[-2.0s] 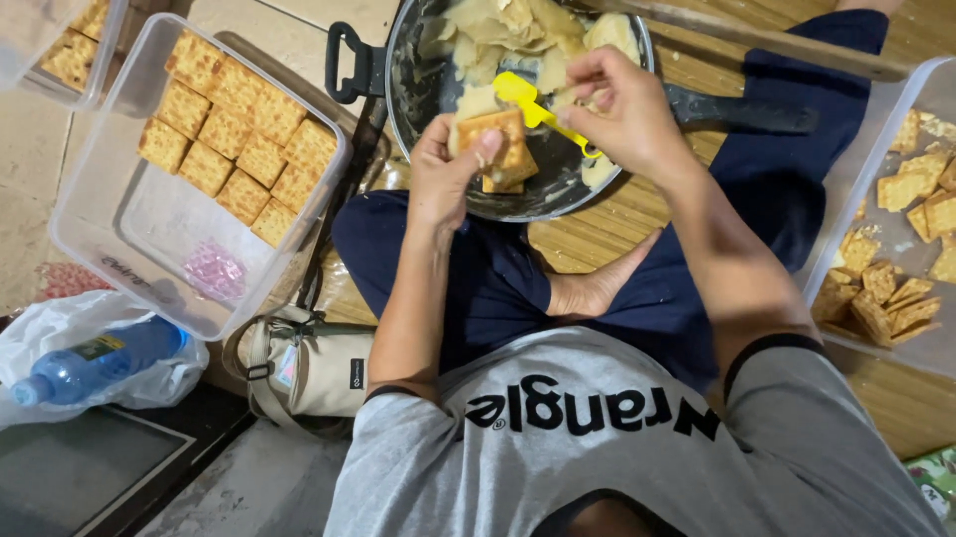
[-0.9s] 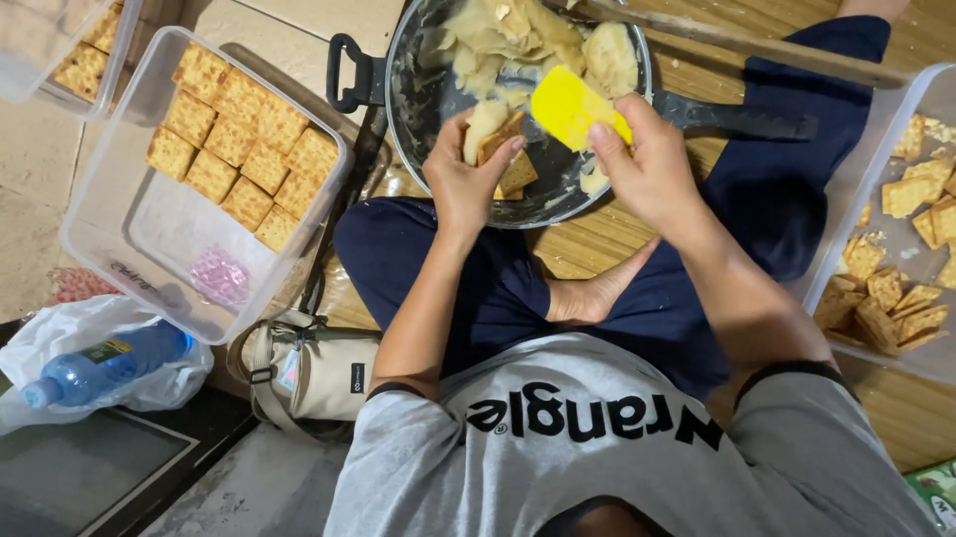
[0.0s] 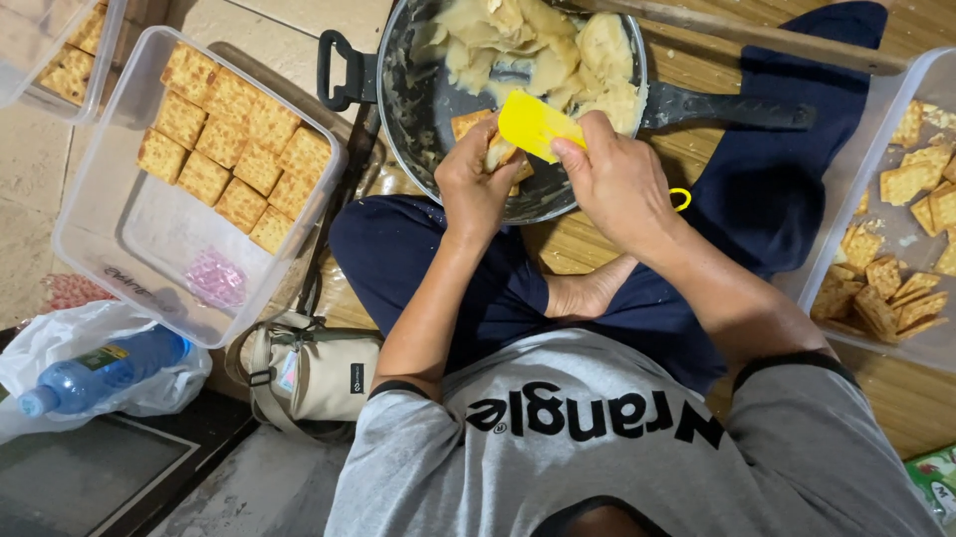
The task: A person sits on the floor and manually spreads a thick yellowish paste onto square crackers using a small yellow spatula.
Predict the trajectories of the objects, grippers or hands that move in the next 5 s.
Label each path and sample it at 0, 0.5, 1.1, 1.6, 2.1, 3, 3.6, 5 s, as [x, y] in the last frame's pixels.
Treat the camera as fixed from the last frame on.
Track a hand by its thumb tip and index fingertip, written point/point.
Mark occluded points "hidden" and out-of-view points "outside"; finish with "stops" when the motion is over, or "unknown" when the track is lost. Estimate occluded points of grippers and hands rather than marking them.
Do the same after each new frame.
yellow spatula: [565, 140] [586, 127] [599, 113] [580, 126] [582, 137] [657, 151] [579, 156] [629, 139]
paste-filled cracker sandwich: [500, 148] [513, 145] [515, 130] [512, 139] [516, 144] [540, 143] [525, 158] [538, 146]
left hand: [526, 152]/[503, 120] [532, 149]/[510, 120] [536, 140]/[513, 109] [532, 145]/[505, 116] [540, 142]/[517, 123] [567, 153]/[539, 125] [551, 156]/[535, 125] [553, 159]/[535, 130]
right hand: [556, 145]/[583, 146] [579, 131]/[601, 134] [596, 125]/[613, 123] [581, 137]/[598, 130] [576, 142]/[602, 147] [662, 157]/[677, 164] [581, 165]/[603, 160] [634, 149]/[650, 151]

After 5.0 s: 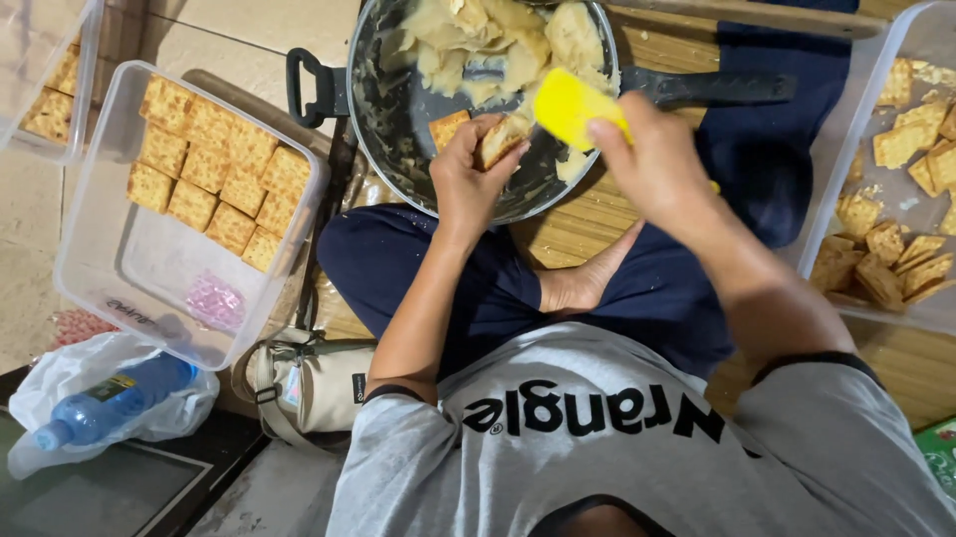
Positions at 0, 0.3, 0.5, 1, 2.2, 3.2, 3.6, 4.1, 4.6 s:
yellow spatula: [595, 121] [559, 139] [569, 134] [614, 109] [623, 115] [585, 141] [609, 122] [622, 116] [590, 138]
paste-filled cracker sandwich: [503, 139] [497, 151] [502, 148] [514, 138] [510, 131] [516, 155] [528, 149] [511, 144] [522, 150]
left hand: [521, 150]/[498, 123] [525, 151]/[505, 129] [530, 152]/[508, 129] [532, 145]/[506, 122] [529, 142]/[496, 122] [538, 154]/[519, 130] [542, 162]/[523, 137] [522, 154]/[508, 126] [547, 149]/[528, 131]
right hand: [600, 130]/[618, 130] [558, 141]/[579, 141] [566, 140]/[589, 140] [619, 117]/[636, 124] [628, 124]/[643, 131] [579, 143]/[600, 147] [615, 129]/[638, 132] [632, 125]/[648, 130] [584, 143]/[603, 152]

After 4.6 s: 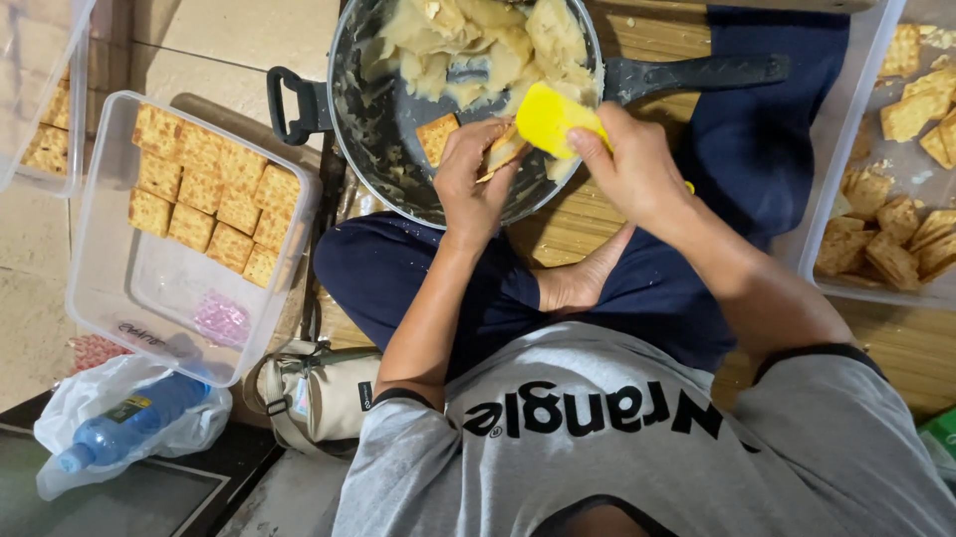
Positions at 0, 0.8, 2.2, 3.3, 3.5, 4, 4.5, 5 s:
yellow spatula: [577, 130] [617, 111] [593, 130] [642, 120] [602, 124] [576, 129] [614, 112] [584, 144]
left hand: [531, 146]/[509, 129] [521, 157]/[501, 125] [531, 157]/[514, 127] [515, 162]/[488, 129] [511, 156]/[493, 125] [528, 146]/[508, 122] [509, 151]/[480, 121] [529, 154]/[509, 128]
right hand: [570, 136]/[592, 144] [623, 119]/[639, 123] [600, 137]/[630, 135] [652, 123]/[673, 130] [608, 131]/[630, 134] [576, 136]/[598, 138] [621, 118]/[637, 127] [579, 151]/[601, 151]

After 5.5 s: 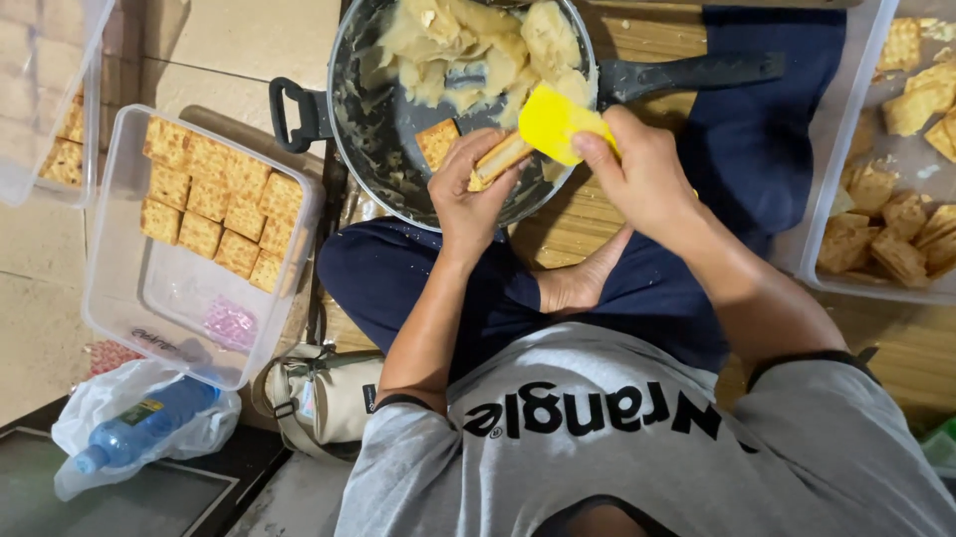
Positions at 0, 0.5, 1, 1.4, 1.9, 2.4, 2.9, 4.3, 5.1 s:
yellow spatula: [580, 134] [588, 141] [581, 148] [544, 181] [596, 111] [641, 125] [537, 136] [568, 155] [584, 155]
paste-filled cracker sandwich: [503, 157] [449, 160] [485, 184] [478, 192] [487, 189] [455, 176] [486, 184] [469, 200] [481, 201]
left hand: [526, 160]/[502, 134] [427, 158]/[448, 125] [516, 187]/[484, 156] [506, 181]/[485, 164] [509, 204]/[477, 180] [434, 172]/[453, 162] [489, 177]/[475, 156] [509, 204]/[487, 168] [509, 204]/[498, 176]
right hand: [579, 143]/[602, 146] [594, 148]/[610, 163] [588, 153]/[596, 174] [544, 196]/[569, 185] [603, 119]/[623, 121] [642, 131]/[658, 150] [543, 137]/[551, 161] [572, 161]/[597, 144] [585, 166]/[604, 149]

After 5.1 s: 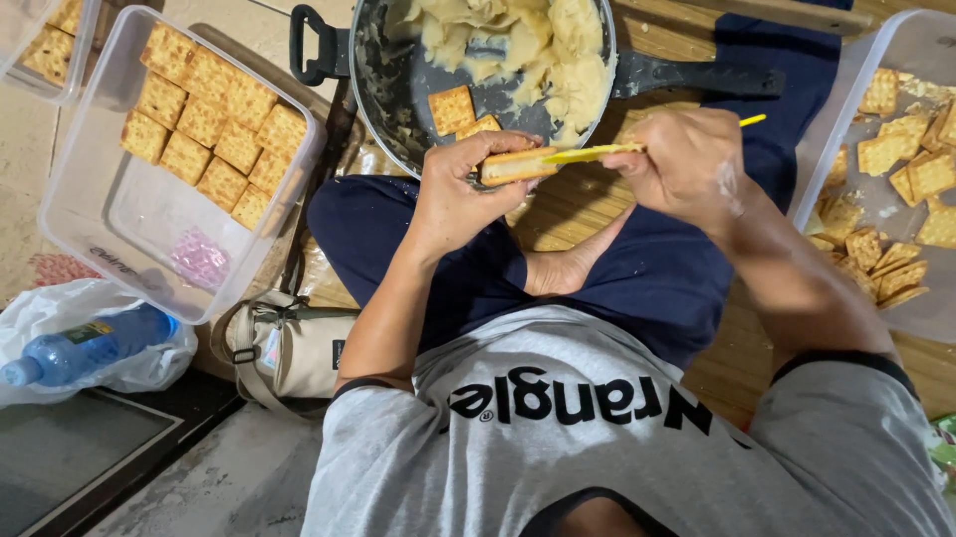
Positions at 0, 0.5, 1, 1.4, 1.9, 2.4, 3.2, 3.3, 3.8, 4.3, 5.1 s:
yellow spatula: [612, 148] [600, 147] [621, 121] [549, 164] [556, 172] [598, 166] [674, 78] [657, 67] [639, 93] [621, 125] [624, 129]
paste-filled cracker sandwich: [518, 166] [517, 170] [262, 138] [157, 149] [146, 102] [155, 98] [168, 92] stops
square cracker: [451, 109] [451, 109] [451, 109] [451, 109] [451, 109] [451, 109] [480, 95] [487, 68] [493, 111] stops
left hand: [532, 182]/[527, 151] [530, 178]/[526, 147] [247, 149]/[247, 140] [136, 149]/[141, 167] [120, 101]/[132, 118] [230, 47]/[174, 21] [473, 89]/[462, 86] [480, 82]/[468, 77] [498, 118]/[486, 120] [497, 125]/[490, 119] [490, 110]/[495, 106]
right hand: [614, 157]/[629, 147] [596, 154]/[620, 141] [635, 116]/[623, 118] [567, 165]/[556, 165] [570, 166]/[562, 171] [615, 170]/[605, 162] [678, 80]/[678, 75] [653, 64]/[665, 58] [655, 96]/[663, 94] [628, 120]/[638, 119] [628, 112]/[615, 123]

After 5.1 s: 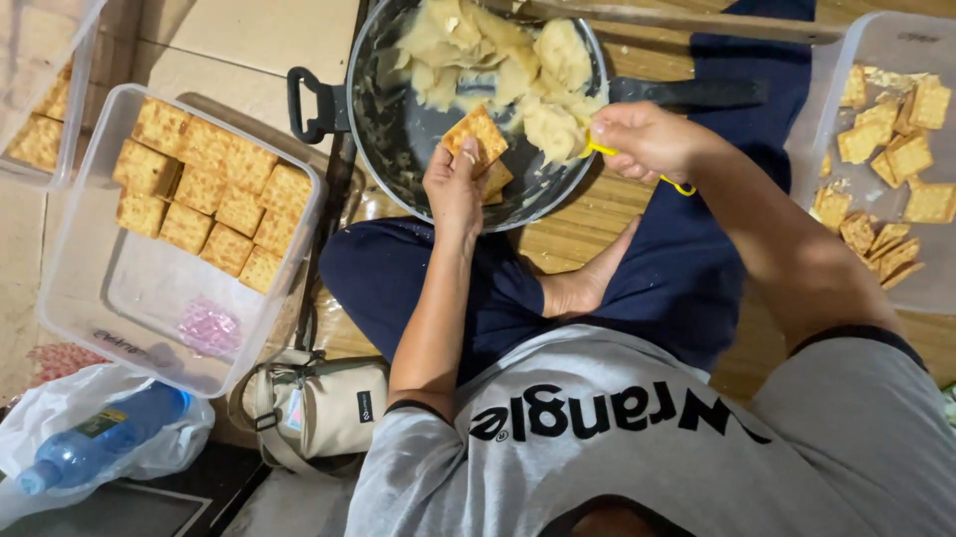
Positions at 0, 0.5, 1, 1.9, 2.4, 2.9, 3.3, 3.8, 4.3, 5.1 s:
yellow spatula: [597, 146] [600, 154] [611, 137] [617, 118] [592, 138] [591, 141] [618, 141] [585, 113] [534, 136] [527, 135]
square cracker: [475, 139] [528, 130] [543, 132] [539, 147] [541, 149] [531, 157] [529, 151] [488, 100] [486, 96] [476, 96]
left hand: [467, 143]/[471, 138] [494, 128]/[506, 120] [509, 127]/[524, 131] [509, 139]/[520, 137] [510, 135]/[525, 126] [506, 143]/[514, 142] [506, 133]/[525, 129] [457, 101]/[470, 83] [462, 109]/[470, 92] [452, 114]/[467, 100]
right hand: [598, 130]/[588, 141] [599, 138]/[601, 150] [631, 136]/[635, 150] [628, 119]/[634, 115] [609, 146]/[604, 125] [600, 148]/[592, 135] [623, 151]/[623, 139] [607, 148]/[605, 126] [553, 158]/[546, 131] [550, 153]/[540, 128]

